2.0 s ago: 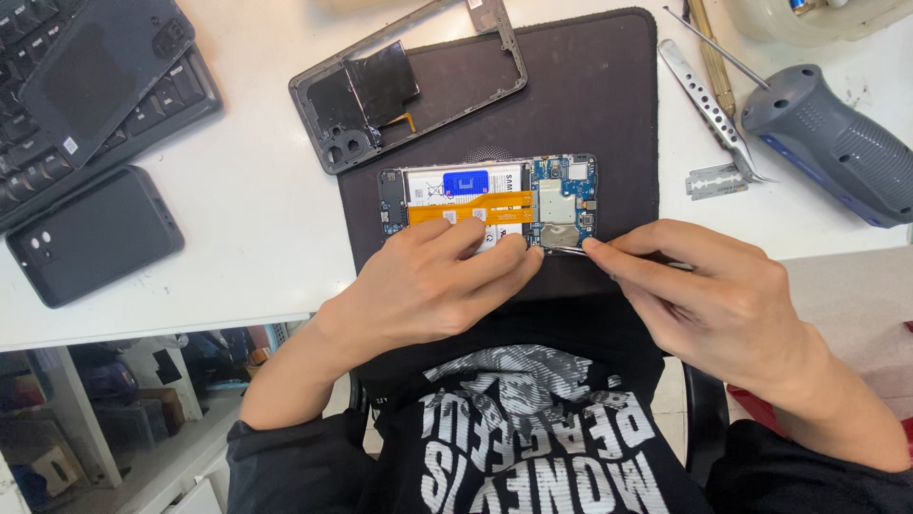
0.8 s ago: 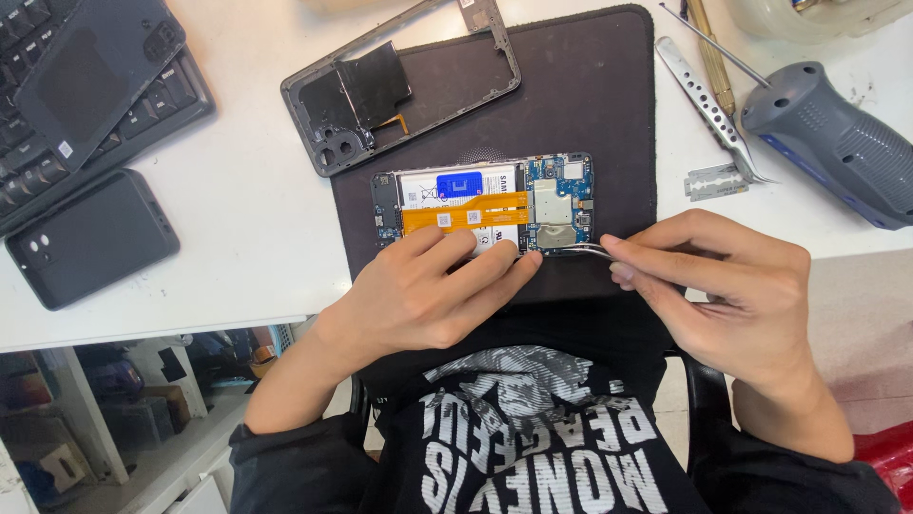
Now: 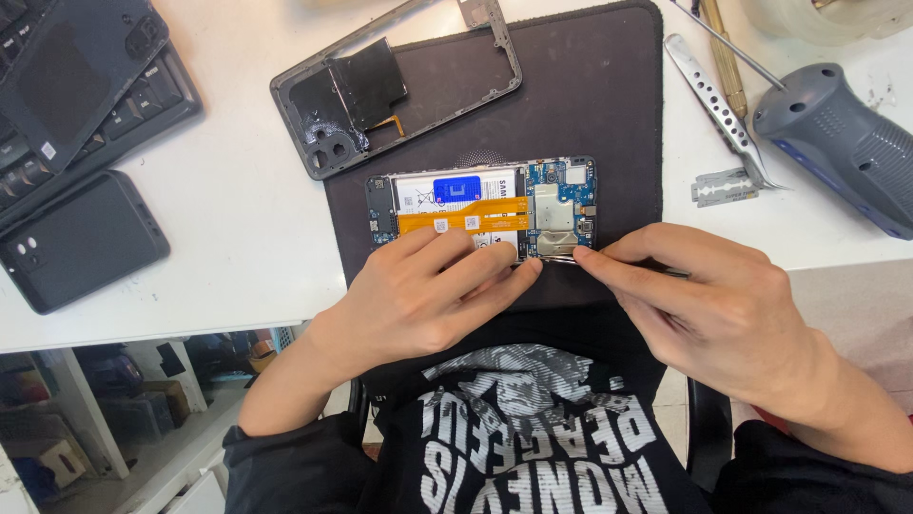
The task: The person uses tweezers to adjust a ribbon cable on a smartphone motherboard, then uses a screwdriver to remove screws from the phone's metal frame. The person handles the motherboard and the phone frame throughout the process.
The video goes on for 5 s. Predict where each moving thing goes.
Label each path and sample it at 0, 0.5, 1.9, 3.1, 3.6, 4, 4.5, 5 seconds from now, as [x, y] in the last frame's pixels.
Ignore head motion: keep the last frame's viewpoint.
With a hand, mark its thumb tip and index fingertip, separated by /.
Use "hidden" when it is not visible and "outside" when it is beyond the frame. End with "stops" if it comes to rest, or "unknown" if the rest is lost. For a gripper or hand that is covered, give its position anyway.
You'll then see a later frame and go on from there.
opened smartphone with battery and motherboard: [482, 213] [483, 211] [479, 209] [486, 209] [491, 207] [495, 207] [507, 205] [515, 203]
curved metal tweezers: [621, 266] [621, 266] [622, 265] [625, 273] [614, 309] [609, 305] [618, 298] [602, 297]
left hand: [492, 284]/[534, 265] [493, 282]/[532, 262] [495, 286]/[525, 261] [491, 286]/[518, 259] [484, 283]/[513, 254] [461, 286]/[488, 253] [449, 286]/[465, 256] [452, 291]/[463, 257]
right hand: [617, 283]/[581, 254] [615, 283]/[579, 254] [609, 273]/[592, 245] [610, 267]/[604, 241] [561, 282]/[542, 258] [563, 276]/[543, 249] [573, 266]/[555, 248] [554, 269]/[535, 249]

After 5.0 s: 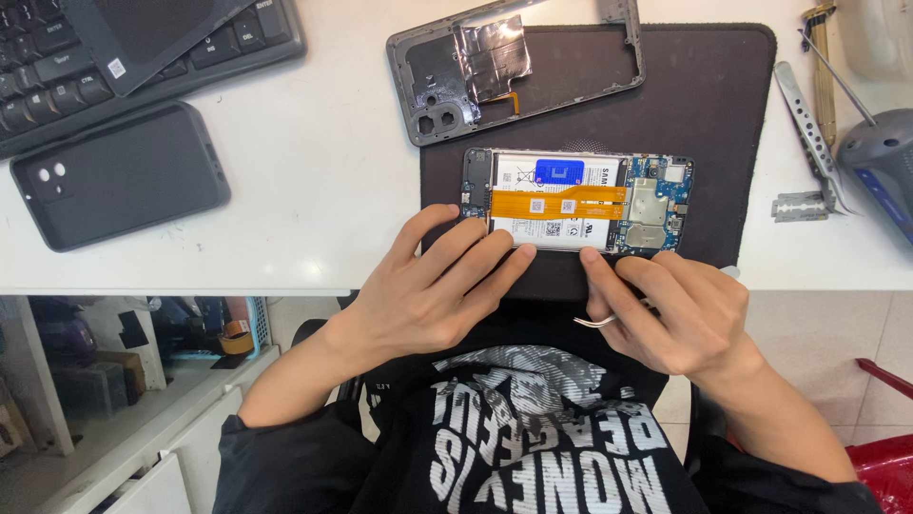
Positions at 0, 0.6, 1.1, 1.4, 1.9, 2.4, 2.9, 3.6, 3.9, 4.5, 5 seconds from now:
curved metal tweezers: [648, 303] [656, 304] [672, 306] [715, 277] [660, 287] [644, 292] [691, 286] [678, 284] [679, 284] [681, 284] [700, 288]
left hand: [497, 282]/[520, 248] [471, 272]/[489, 240] [475, 276]/[492, 241] [508, 243]/[523, 159] [547, 243]/[572, 156] [542, 251]/[573, 160] [542, 254]/[574, 161] [544, 260]/[576, 167] [548, 256]/[583, 173] [559, 278]/[582, 254] [563, 275]/[586, 254]
right hand: [598, 272]/[588, 250] [615, 266]/[612, 247] [629, 258]/[624, 243] [677, 248]/[691, 224] [603, 270]/[599, 242] [595, 264]/[603, 251] [677, 285]/[660, 267] [649, 288]/[637, 267] [659, 284]/[643, 266] [661, 281]/[645, 262] [678, 284]/[673, 261]

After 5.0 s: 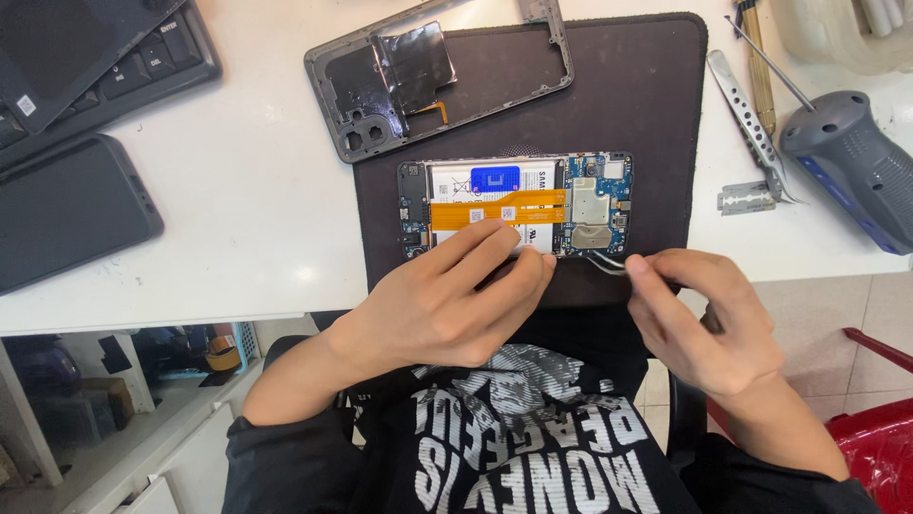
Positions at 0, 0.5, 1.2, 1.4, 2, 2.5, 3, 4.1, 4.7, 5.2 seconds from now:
opened smartphone with battery and motherboard: [514, 206] [519, 208] [527, 204] [527, 204] [528, 204] [529, 203] stops
curved metal tweezers: [662, 281] [678, 305] [660, 309] [660, 307] [655, 306] [645, 306] [635, 293] [615, 276] stops
left hand: [523, 278]/[543, 256] [527, 280]/[549, 255] [524, 282]/[538, 259] [526, 282]/[540, 260] [528, 281]/[540, 259] [531, 279]/[543, 258] [502, 281]/[519, 250] [470, 277]/[474, 263] stops
right hand: [643, 277]/[632, 255] [647, 303]/[679, 279] [635, 300]/[656, 295] [639, 295]/[657, 289] [632, 295]/[651, 289] [610, 290]/[627, 286] [600, 288]/[619, 267] [579, 275]/[594, 248] stops

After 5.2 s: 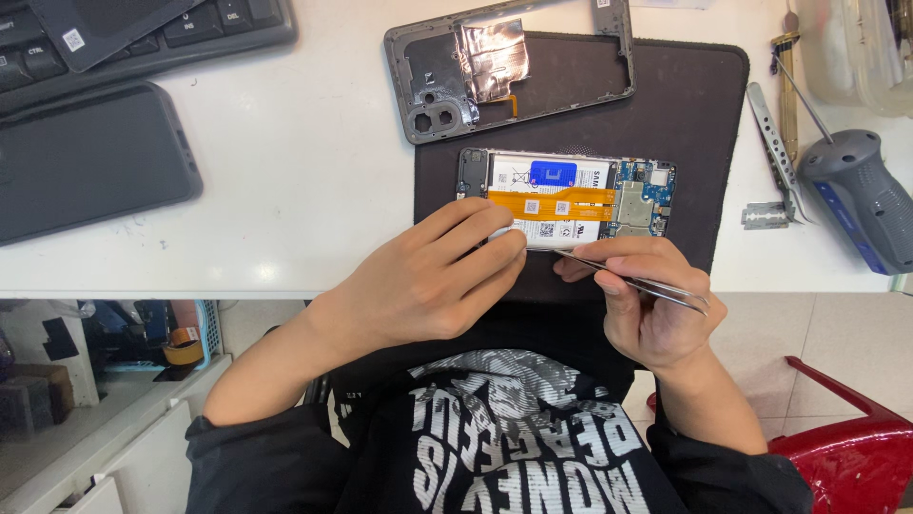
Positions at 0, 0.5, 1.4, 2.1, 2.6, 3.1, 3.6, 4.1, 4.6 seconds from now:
curved metal tweezers: [633, 280] [626, 289] [633, 285] [637, 283] [618, 281] [640, 276] [604, 276] [611, 275] [568, 274]
left hand: [495, 276]/[507, 259] [511, 279]/[538, 250] [516, 273]/[540, 253] [522, 279]/[534, 246] [510, 277]/[531, 242] [498, 274]/[516, 240] [486, 276]/[508, 243] [491, 268]/[510, 240] [480, 264]/[505, 223]
right hand: [600, 280]/[616, 252] [590, 283]/[606, 262] [596, 278]/[621, 258] [600, 276]/[620, 255] [582, 270]/[605, 250] [603, 266]/[623, 243] [570, 266]/[589, 245] [574, 259]/[596, 240] [533, 258]/[554, 240]

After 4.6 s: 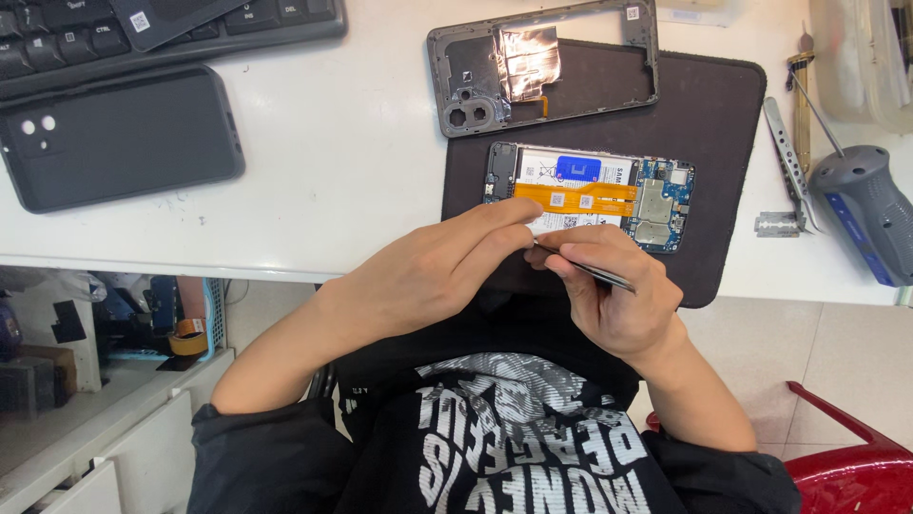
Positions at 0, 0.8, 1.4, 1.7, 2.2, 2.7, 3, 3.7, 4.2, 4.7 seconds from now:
opened smartphone with battery and motherboard: [588, 196] [589, 195] [588, 199] [576, 197] [579, 202] [617, 229] [605, 219] [588, 198] [574, 193] [574, 193]
curved metal tweezers: [589, 267] [640, 272] [805, 283] [794, 218] [750, 201] [767, 192] stops
dark gray phone frame: [542, 69] [542, 69] [542, 69] [542, 69] [542, 69] [542, 69] [542, 69] [545, 62] [574, 112] [594, 154]
left hand: [497, 262]/[524, 221] [497, 254]/[519, 227] [508, 247]/[528, 225] [556, 252]/[576, 151] [577, 247]/[535, 159] [618, 255]/[579, 178] [486, 227]/[479, 154] [478, 128]/outside [486, 180]/[533, 36] [519, 221]/[566, 77]
right hand: [549, 258]/[572, 241] [611, 265]/[627, 248] [754, 274]/[773, 260] [744, 219]/[765, 177] [702, 180]/[718, 164] [659, 220]/[688, 184] [540, 280]/[646, 185] [615, 249]/[585, 148] [691, 204]/[690, 147] [604, 219]/[631, 95]

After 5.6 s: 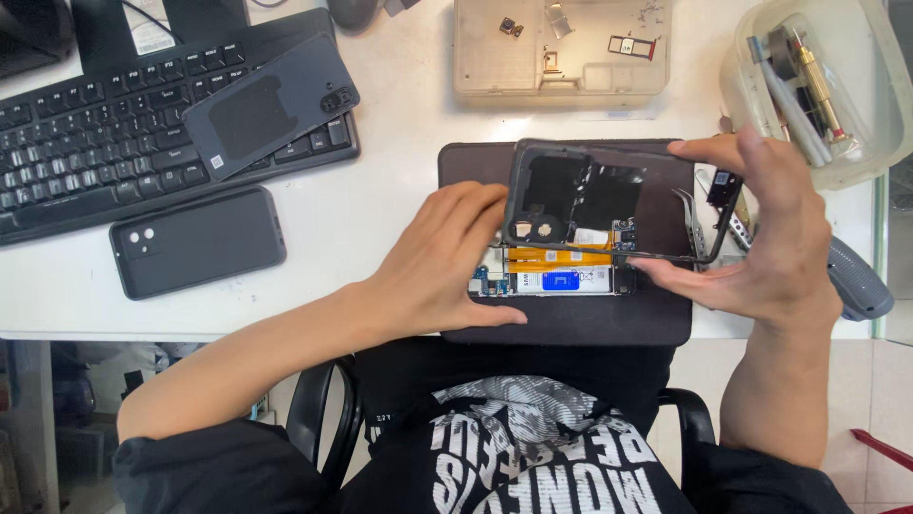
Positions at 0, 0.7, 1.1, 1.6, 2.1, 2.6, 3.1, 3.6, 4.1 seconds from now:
opened smartphone with battery and motherboard: [551, 258] [292, 190] [107, 102] [132, 122] stops
dark gray phone frame: [622, 201] [614, 204] [553, 237] stops
gray electric screwdriver: [856, 280] [856, 280] [856, 280] [800, 248] [759, 332] [706, 396] [767, 391] [715, 397] [671, 354]
left hand: [517, 321]/[504, 204] [312, 242]/[257, 168] [123, 137]/[72, 116] unknown
right hand: [635, 249]/[750, 131] [642, 252]/[687, 131] [634, 285]/[666, 183] [768, 278]/[819, 224] [735, 340]/[762, 300] [708, 422]/[700, 373] [756, 412]/[772, 365] [686, 407]/[707, 344] [650, 371]/[660, 314]

